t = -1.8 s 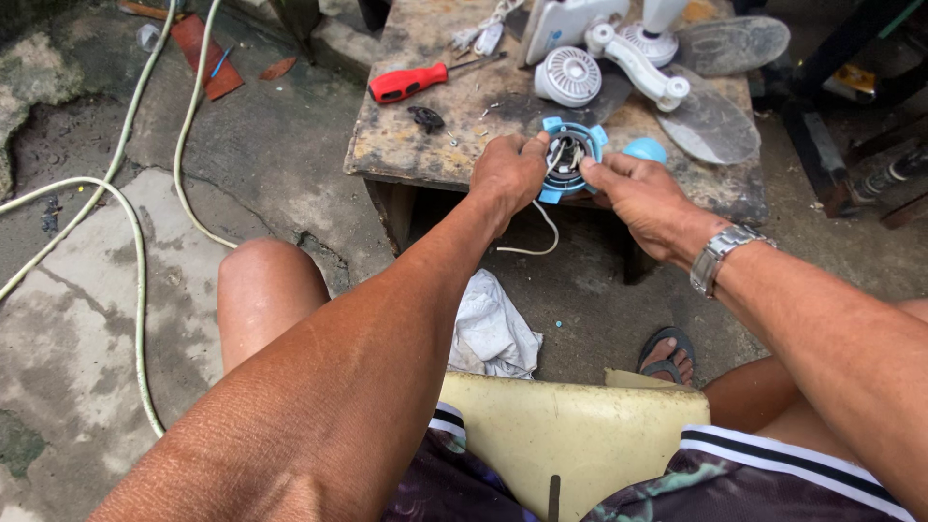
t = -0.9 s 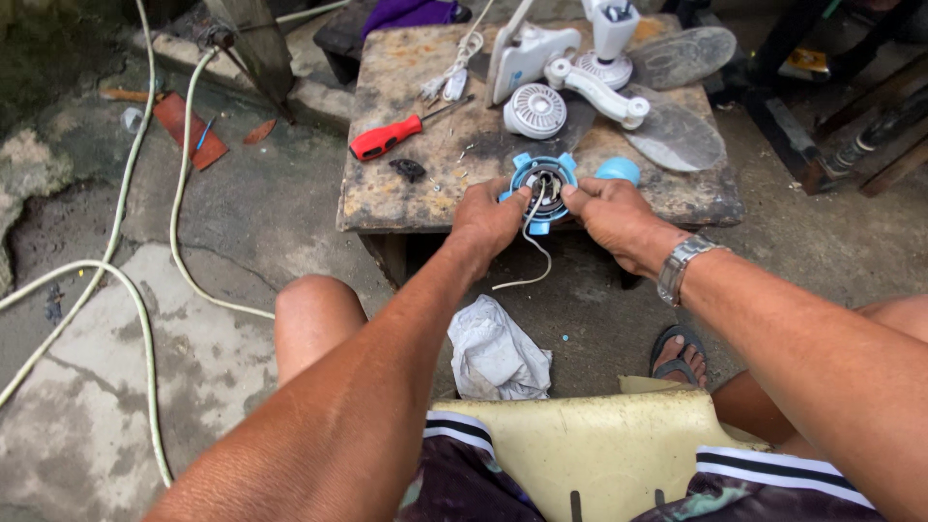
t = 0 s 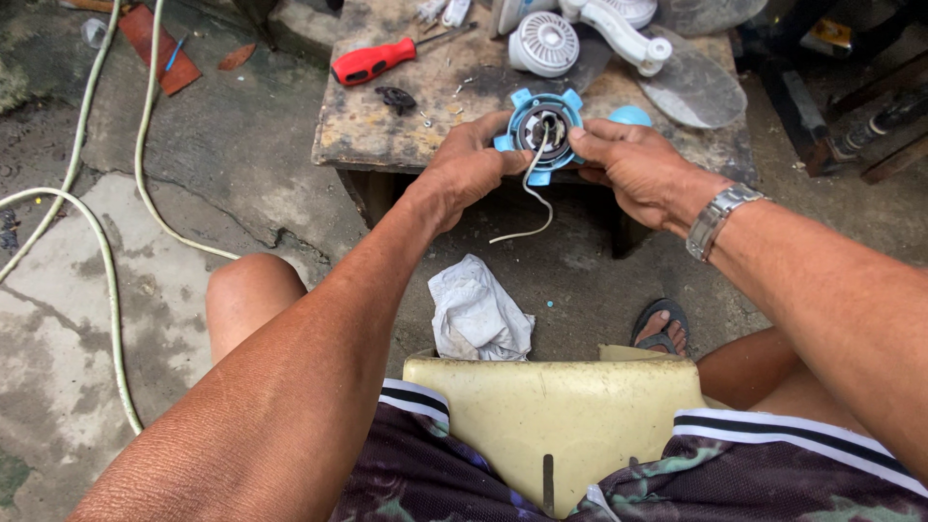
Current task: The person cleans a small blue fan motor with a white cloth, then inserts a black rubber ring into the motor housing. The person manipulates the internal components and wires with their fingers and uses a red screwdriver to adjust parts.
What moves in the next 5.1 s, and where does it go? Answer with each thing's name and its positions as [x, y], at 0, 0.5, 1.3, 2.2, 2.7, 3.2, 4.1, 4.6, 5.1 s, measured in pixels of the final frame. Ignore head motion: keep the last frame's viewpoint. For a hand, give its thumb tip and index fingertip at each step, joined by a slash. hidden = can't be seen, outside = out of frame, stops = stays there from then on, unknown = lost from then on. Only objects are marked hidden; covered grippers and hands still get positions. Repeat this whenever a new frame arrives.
blue fan motor with white wire: [544, 132] [544, 127] [544, 127] [552, 122] [554, 123] [568, 125] [585, 119] stops
left hand: [531, 160]/[520, 119] [526, 158]/[518, 105] [524, 160]/[522, 103] [509, 132]/[506, 99] [509, 109]/[510, 110] [553, 119]/[547, 94] [555, 114]/[543, 101] [562, 122]/[561, 88] [565, 129]/[569, 83]
right hand: [569, 135]/[558, 133] [571, 136]/[556, 122] [573, 139]/[557, 117] [576, 127]/[567, 133] [580, 124]/[578, 131] [579, 125]/[584, 135] [580, 126]/[578, 137] [581, 118]/[582, 131] [584, 118]/[588, 128]

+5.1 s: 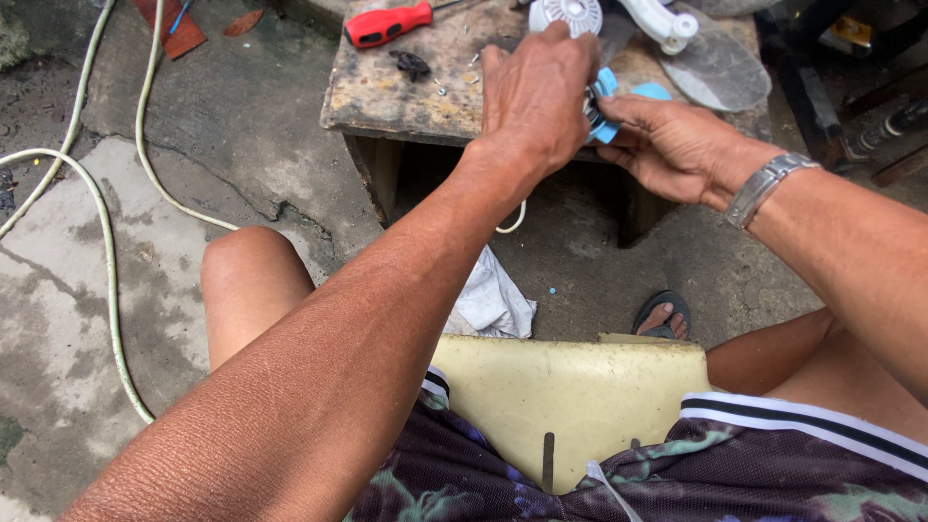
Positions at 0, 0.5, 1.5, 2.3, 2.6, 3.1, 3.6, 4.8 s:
blue fan motor with white wire: [597, 106] [585, 106] [576, 107] stops
left hand: [579, 111]/[587, 63] [559, 105]/[563, 80] [553, 113]/[546, 97] [542, 114]/[540, 103] [543, 111]/[538, 104] [546, 112]/[544, 102] [569, 107]/[570, 72] [560, 128]/[552, 93]

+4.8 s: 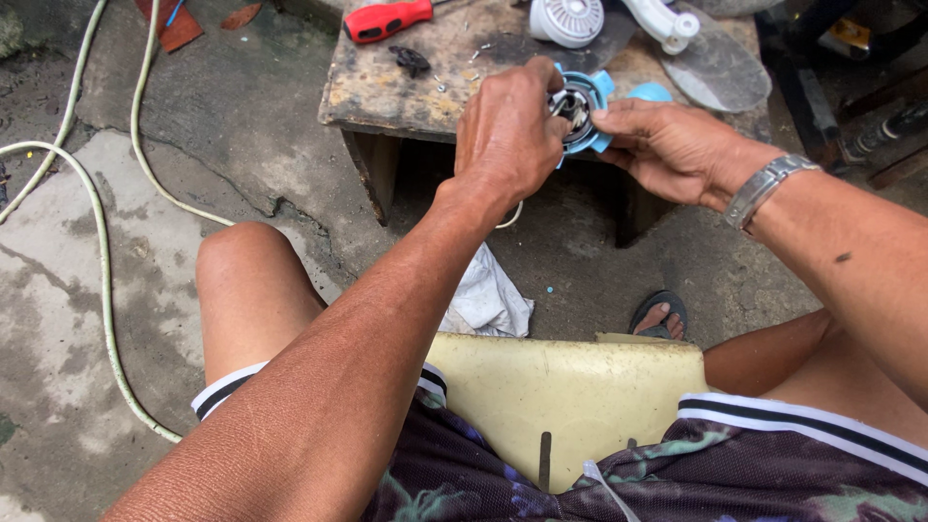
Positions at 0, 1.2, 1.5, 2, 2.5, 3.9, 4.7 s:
left hand: [561, 126]/[553, 91] [542, 108]/[543, 80] [547, 124]/[546, 82] [557, 131]/[540, 80] [547, 140]/[537, 95] [539, 138]/[523, 91] [373, 70]/[402, 13]

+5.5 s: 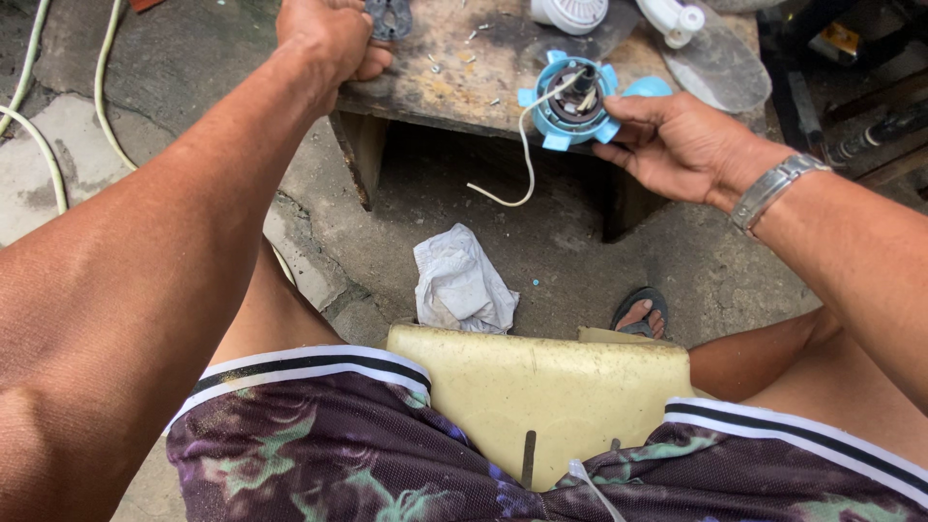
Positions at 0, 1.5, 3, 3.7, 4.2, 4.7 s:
blue fan motor with white wire: [571, 100] [601, 86] [599, 98] [568, 112] [551, 99] [571, 94]
small black plastic ring plate: [387, 17] [407, 51] [461, 78] [449, 103] stops
red-handled screwdriver: [404, 1] [404, 1] [404, 1] [404, 1] [404, 3] [388, 17]
left hand: [361, 19]/[362, 15] [380, 45]/[390, 35] [436, 81]/[442, 64] [398, 73]/[420, 52] [370, 38]/[370, 15] [356, 47]/[356, 42]
right hand: [605, 101]/[605, 105] [631, 91]/[612, 98] [631, 104]/[615, 110] [602, 117]/[586, 124] [588, 104]/[572, 114] [603, 105]/[581, 111]

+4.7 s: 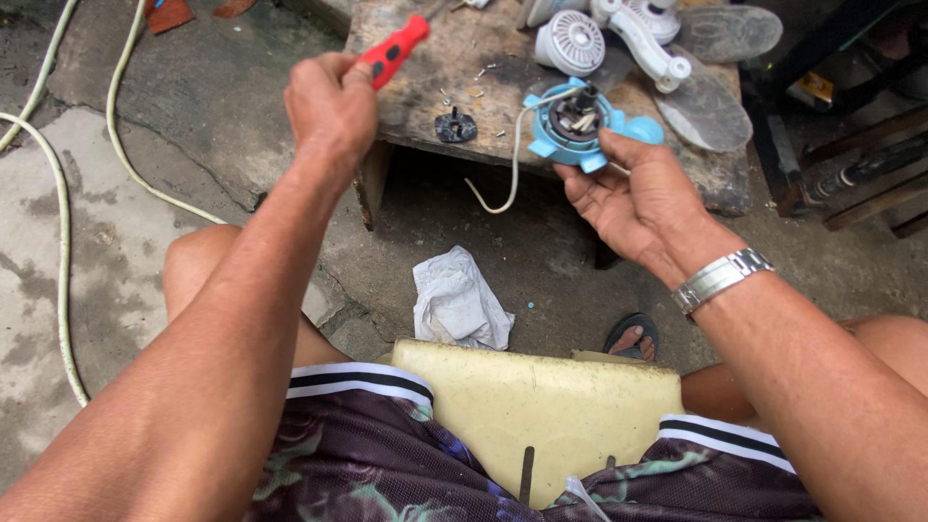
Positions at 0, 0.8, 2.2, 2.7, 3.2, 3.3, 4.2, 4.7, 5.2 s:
blue fan motor with white wire: [573, 125] [590, 142] [580, 146] [574, 140] [565, 169] [569, 170] [606, 147] stops
small black plastic ring plate: [455, 128] [455, 128] hidden [465, 89] [448, 89] [446, 91] [451, 90] [455, 77] [462, 79]
red-handled screwdriver: [400, 45] [417, 71] stops
left hand: [363, 67]/[363, 62] [381, 92]/[371, 59] [461, 95]/[457, 90] [439, 84]/[474, 88] [425, 83]/[454, 87] [422, 85]/[447, 85] [430, 83]/[456, 96] [436, 68]/[457, 81] [442, 73]/[466, 86]
right hand: [603, 137]/[582, 141] [621, 152]/[601, 157] [606, 161]/[591, 167] [599, 154]/[586, 159] [596, 179]/[578, 186] [601, 177]/[583, 186] [639, 150]/[623, 164] [637, 152]/[626, 163] [640, 152]/[627, 173]

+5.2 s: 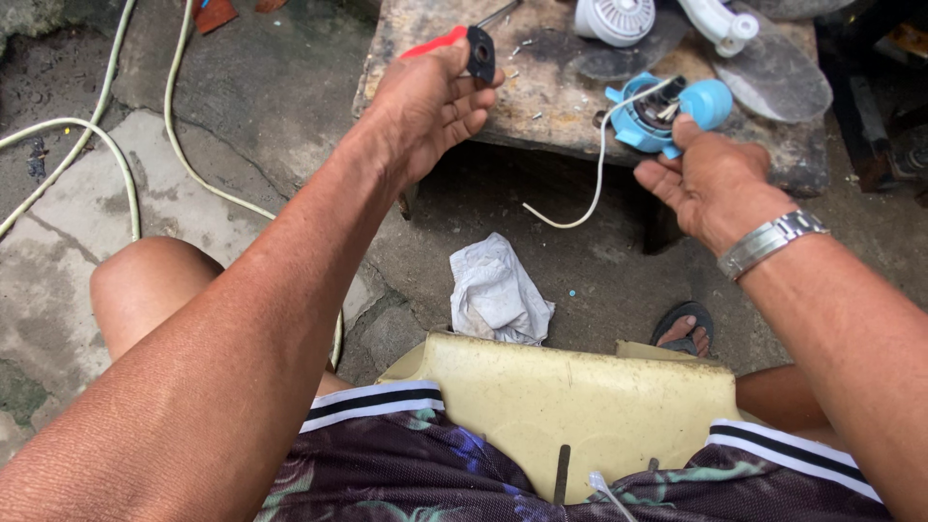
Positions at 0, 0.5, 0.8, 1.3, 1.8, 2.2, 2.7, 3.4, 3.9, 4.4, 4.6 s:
small black plastic ring plate: [480, 55] [493, 66] [495, 89] [552, 104] [528, 100] [518, 98] [533, 96] [526, 99] [522, 102] [514, 100] [510, 97]
round white vented motor cover: [616, 16] [616, 16] [616, 16] [616, 16] [616, 16] [602, 4] [604, 5] [604, 21] [590, 24] [584, 26] [602, 12]
left hand: [459, 51]/[487, 63] [474, 55]/[501, 74] [477, 79]/[505, 96] [537, 102]/[555, 101] [512, 95]/[532, 96] [496, 96]/[519, 101] [510, 94]/[530, 99] [505, 95]/[522, 99] [502, 98]/[522, 105] [493, 97]/[512, 102] [487, 97]/[505, 100]
right hand: [683, 123]/[669, 147] [674, 122]/[663, 148] [668, 137]/[646, 164] [586, 105]/[557, 141] [587, 64]/[588, 60] [619, 28]/outside [601, 57]/[641, 9] [581, 65]/[633, 22] outside [563, 72]/outside [584, 61]/outside

